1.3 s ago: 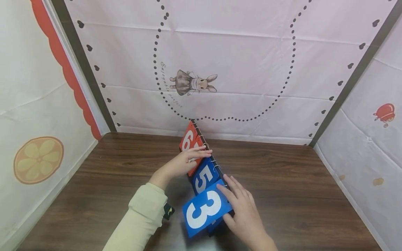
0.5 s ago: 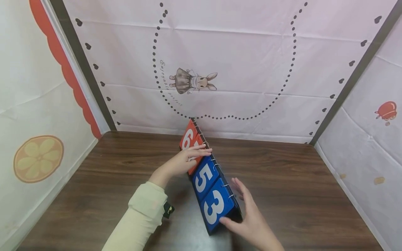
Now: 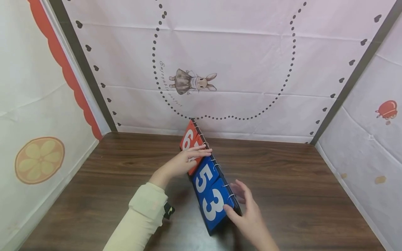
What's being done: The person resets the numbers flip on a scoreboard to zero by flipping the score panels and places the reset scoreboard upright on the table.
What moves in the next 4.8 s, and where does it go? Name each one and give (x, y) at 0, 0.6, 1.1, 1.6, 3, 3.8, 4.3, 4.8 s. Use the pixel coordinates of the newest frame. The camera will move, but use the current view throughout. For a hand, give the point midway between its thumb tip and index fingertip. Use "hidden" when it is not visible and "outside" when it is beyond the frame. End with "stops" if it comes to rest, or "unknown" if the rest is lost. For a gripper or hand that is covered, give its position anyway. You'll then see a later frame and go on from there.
blue score card with white 2 and 3: hidden hidden hidden (235, 191) (245, 171) (210, 185) (206, 190) (213, 206)
right hand: (222, 190) (232, 197) (231, 196) (235, 188) (221, 192) (216, 192) (212, 195) (213, 196)

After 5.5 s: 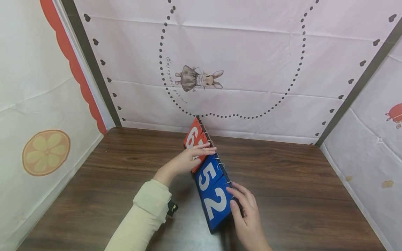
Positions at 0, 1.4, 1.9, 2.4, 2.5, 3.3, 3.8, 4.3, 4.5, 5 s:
blue score card with white 1 and 2: hidden hidden hidden (242, 185) (243, 185) (256, 179) (246, 170) (204, 200) (206, 203) (210, 206)

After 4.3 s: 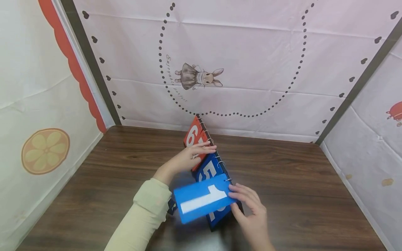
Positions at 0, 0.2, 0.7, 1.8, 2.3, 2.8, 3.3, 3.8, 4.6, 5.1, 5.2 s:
blue score card with white 1 and 2: (204, 199) (206, 201) (210, 204) (219, 205) stops
blue score card with white 0 and 1: hidden hidden hidden hidden hidden (237, 188) (253, 187) (258, 176) (239, 169) (215, 180) (212, 183)
right hand: (221, 196) (221, 196) (223, 195) (222, 192) (241, 188) (239, 193) (269, 187) (240, 187) (231, 190) (224, 193) (223, 194)

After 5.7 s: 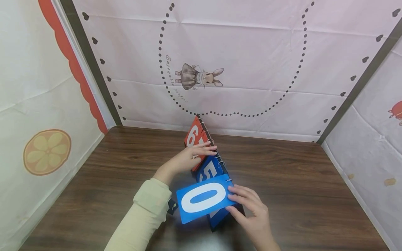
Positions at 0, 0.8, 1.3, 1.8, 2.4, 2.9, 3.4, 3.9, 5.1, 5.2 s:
blue score card with white 0 and 1: (204, 199) (212, 204) (217, 203) stops
blue score card with white 4 and 5: hidden hidden hidden hidden hidden hidden (228, 163) (233, 159) (235, 143) (232, 143)
right hand: (219, 200) (217, 207) (217, 204) (246, 166) (224, 177) (225, 174) (230, 169) (247, 160) (227, 162) (223, 163)

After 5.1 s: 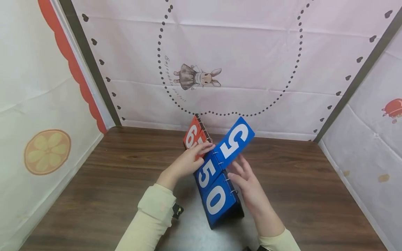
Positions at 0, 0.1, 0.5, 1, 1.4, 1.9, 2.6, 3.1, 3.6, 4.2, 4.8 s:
blue score card with white 4 and 5: (234, 142) (231, 142) (224, 142) (203, 146) (197, 155) (198, 174) (205, 175) (208, 177) stops
blue score card with white 3 and 4: hidden hidden hidden hidden hidden hidden hidden hidden hidden (225, 162) (238, 158)
left hand: (202, 150) (202, 150) (197, 140) (188, 126) (178, 143) (176, 169) (186, 174) (207, 148) stops
right hand: (225, 161) (222, 162) (215, 165) (207, 171) (215, 168) (225, 175) (228, 174) (225, 173) (223, 175) (226, 169) (243, 162)

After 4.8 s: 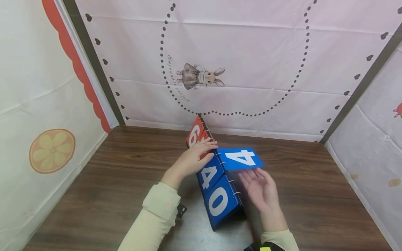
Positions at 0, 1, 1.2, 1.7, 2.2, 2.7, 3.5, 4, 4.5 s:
blue score card with white 3 and 4: (241, 159) (235, 143) (232, 142) (207, 145) (201, 159) (197, 170) (208, 175) stops
left hand: (208, 150) (215, 145) (219, 144) (201, 142) unknown
right hand: (246, 163) (224, 168) (223, 170) (224, 172) (228, 174) (227, 179) (228, 182) (233, 171) (222, 172)

